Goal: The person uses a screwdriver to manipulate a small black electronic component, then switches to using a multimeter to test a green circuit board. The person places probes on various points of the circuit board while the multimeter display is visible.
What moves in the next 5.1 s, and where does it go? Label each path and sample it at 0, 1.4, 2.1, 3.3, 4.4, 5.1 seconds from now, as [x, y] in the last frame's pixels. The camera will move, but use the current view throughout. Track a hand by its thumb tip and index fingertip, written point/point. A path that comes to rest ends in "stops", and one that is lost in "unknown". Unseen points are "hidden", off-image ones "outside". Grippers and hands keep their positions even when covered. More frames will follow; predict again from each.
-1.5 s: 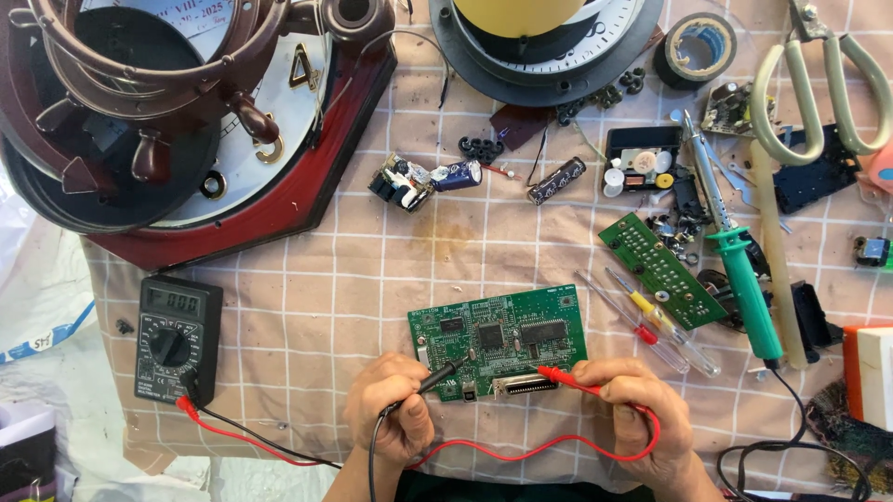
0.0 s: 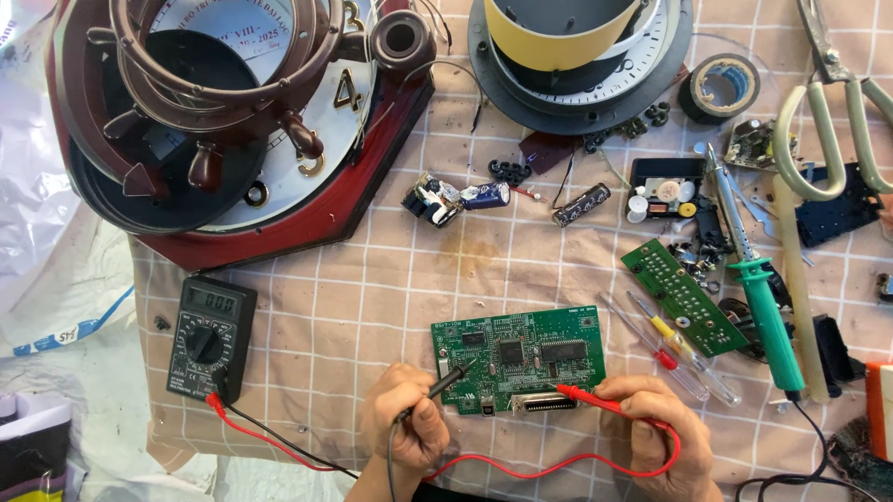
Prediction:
black multimeter probe: [441, 386] [446, 378] [454, 378] [451, 372] [447, 371] [418, 368]
red multimeter probe: [590, 399] [590, 400] [592, 400] [608, 388] [594, 389] [599, 387]
left hand: [423, 405]/[424, 395] [433, 408]/[429, 396] [444, 411]/[439, 396] [436, 402]/[432, 392] [432, 399]/[428, 388] [399, 385]/[404, 375]
right hand: [643, 421]/[626, 409] [642, 423]/[625, 411] [644, 421]/[626, 413] [657, 437]/[634, 428] [635, 437]/[617, 430] [648, 426]/[630, 419]

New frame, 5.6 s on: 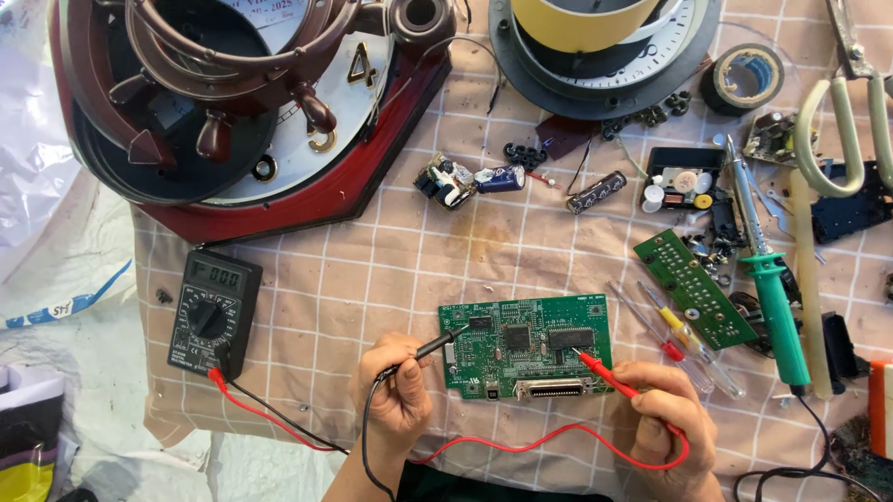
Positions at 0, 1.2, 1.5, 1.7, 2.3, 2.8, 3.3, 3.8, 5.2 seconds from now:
black multimeter probe: [424, 351] [416, 368] [424, 370] [427, 369] [426, 376] [426, 372] [505, 436] [505, 393] [433, 285]
red multimeter probe: [608, 378] [611, 383] [612, 383] [612, 385] [612, 387] [609, 387] [622, 398] [658, 410] [622, 313]
left hand: [408, 365]/[411, 357] [402, 389]/[399, 380] [412, 393]/[408, 387] [416, 391]/[411, 384] [411, 394]/[409, 386] [415, 384]/[413, 376] [534, 426]/[512, 400] [523, 376]/[496, 391] [456, 290]/[453, 276]
right hand: [657, 415]/[639, 409] [660, 427]/[642, 415] [659, 427]/[642, 415] [658, 428]/[642, 415] [664, 427]/[646, 414] [659, 421]/[639, 411] [675, 441]/[657, 429] [713, 448]/[695, 448] [666, 322]/[642, 319]

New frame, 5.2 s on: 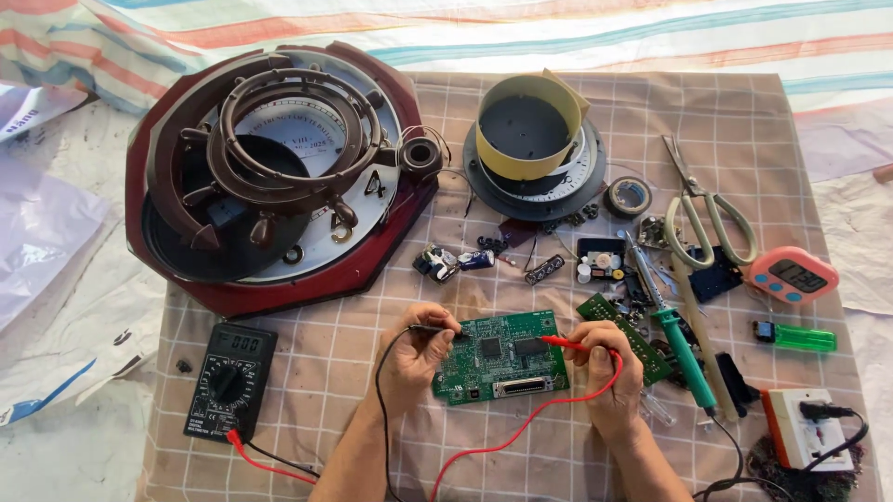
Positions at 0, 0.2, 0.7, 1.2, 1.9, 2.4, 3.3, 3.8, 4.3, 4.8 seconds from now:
black multimeter probe: [434, 329] [440, 328] [443, 330] [443, 334] [437, 338] [433, 335] [444, 340] [448, 335] stops
red multimeter probe: [569, 344] [570, 344] [579, 355] [585, 367] [573, 366] [571, 354] [585, 360] [589, 357] [595, 354] [587, 354]

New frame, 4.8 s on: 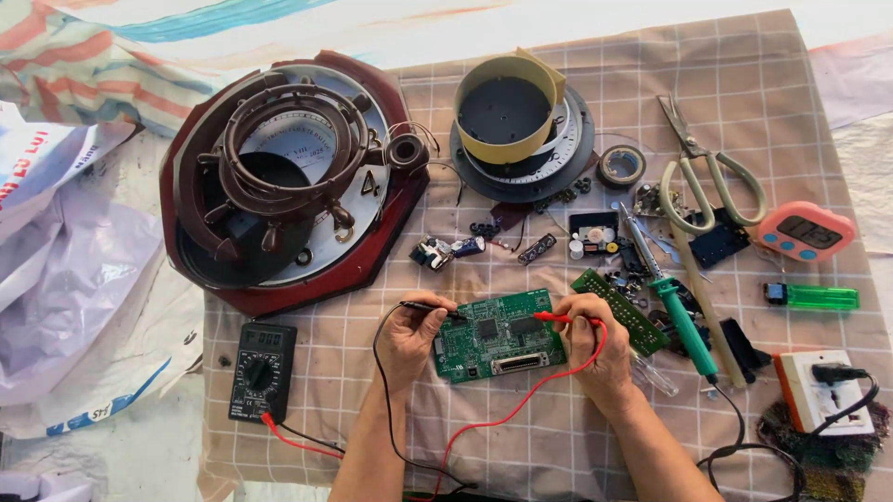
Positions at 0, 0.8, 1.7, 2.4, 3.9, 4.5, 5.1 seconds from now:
red multimeter probe: [561, 319] [567, 314] [564, 315] [571, 315] [591, 312] [568, 314] [569, 315]
right hand: [580, 315]/[569, 319] [592, 309]/[583, 314] [578, 310]/[572, 314] [574, 318]/[594, 295] [615, 313]/[614, 312] [585, 314]/[593, 305] [584, 315]/[591, 311]

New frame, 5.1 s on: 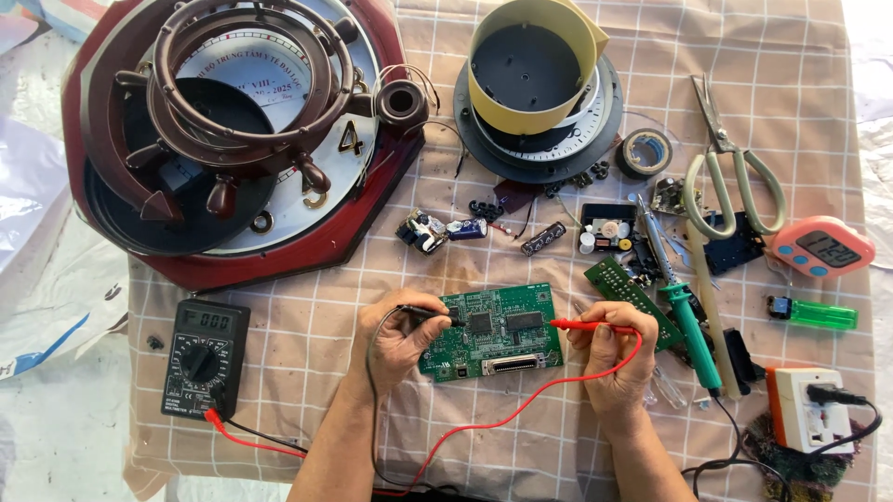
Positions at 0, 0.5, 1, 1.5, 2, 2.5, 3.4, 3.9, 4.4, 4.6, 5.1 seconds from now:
black multimeter probe: [430, 315] [427, 313] [430, 321] [420, 319] [412, 318] [469, 372] [501, 432] [516, 448] [520, 455] [520, 447] [520, 439]
red multimeter probe: [585, 325] [583, 327] [582, 329] [578, 335] [573, 337] [600, 373] [621, 414] [629, 429] [635, 430] [635, 429] [633, 423]
left hand: [447, 319]/[441, 312] [445, 319]/[440, 310] [442, 328]/[446, 317] [436, 314]/[446, 312] [424, 320]/[441, 306] [482, 380]/[491, 371] [445, 432]/[441, 445] [443, 445]/[453, 446] [459, 472]/[456, 470] [467, 447]/[458, 471] [480, 457]/[462, 439]
right hand: [603, 327]/[611, 323] [601, 330]/[608, 327] [601, 331]/[608, 328] [601, 339]/[603, 335] [593, 338]/[594, 336] [562, 376]/[551, 359] [540, 437]/[546, 415] [567, 464]/[563, 433] [574, 468]/[568, 439] [574, 468]/[566, 438] [572, 448]/[564, 432]

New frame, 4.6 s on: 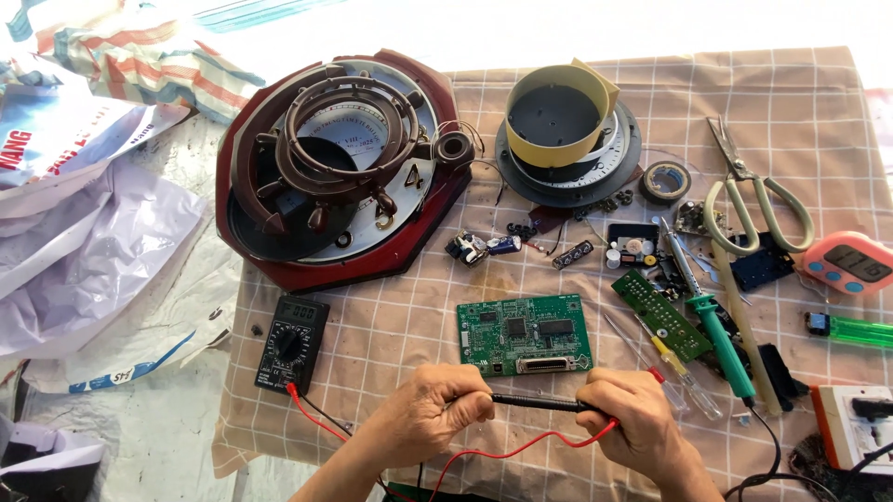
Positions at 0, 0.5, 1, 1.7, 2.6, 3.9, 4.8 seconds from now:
black multimeter probe: [537, 403] [536, 392] [533, 392] [536, 401] [535, 392] [535, 395] [449, 337]
red multimeter probe: [639, 393] [638, 389] [634, 385] [638, 391] [621, 393] [600, 382] [601, 334]
left hand: [492, 396]/[485, 420] [499, 392]/[487, 384] [476, 395]/[467, 391] [490, 403]/[485, 404] [490, 390]/[486, 385] [509, 420]/[512, 363] [466, 334]/[466, 334]
right hand: [582, 418]/[582, 407] [581, 403]/[581, 404] [585, 397]/[579, 400] [584, 408]/[584, 409] [588, 391]/[595, 410] [577, 378]/[578, 410] [628, 342]/[622, 348]

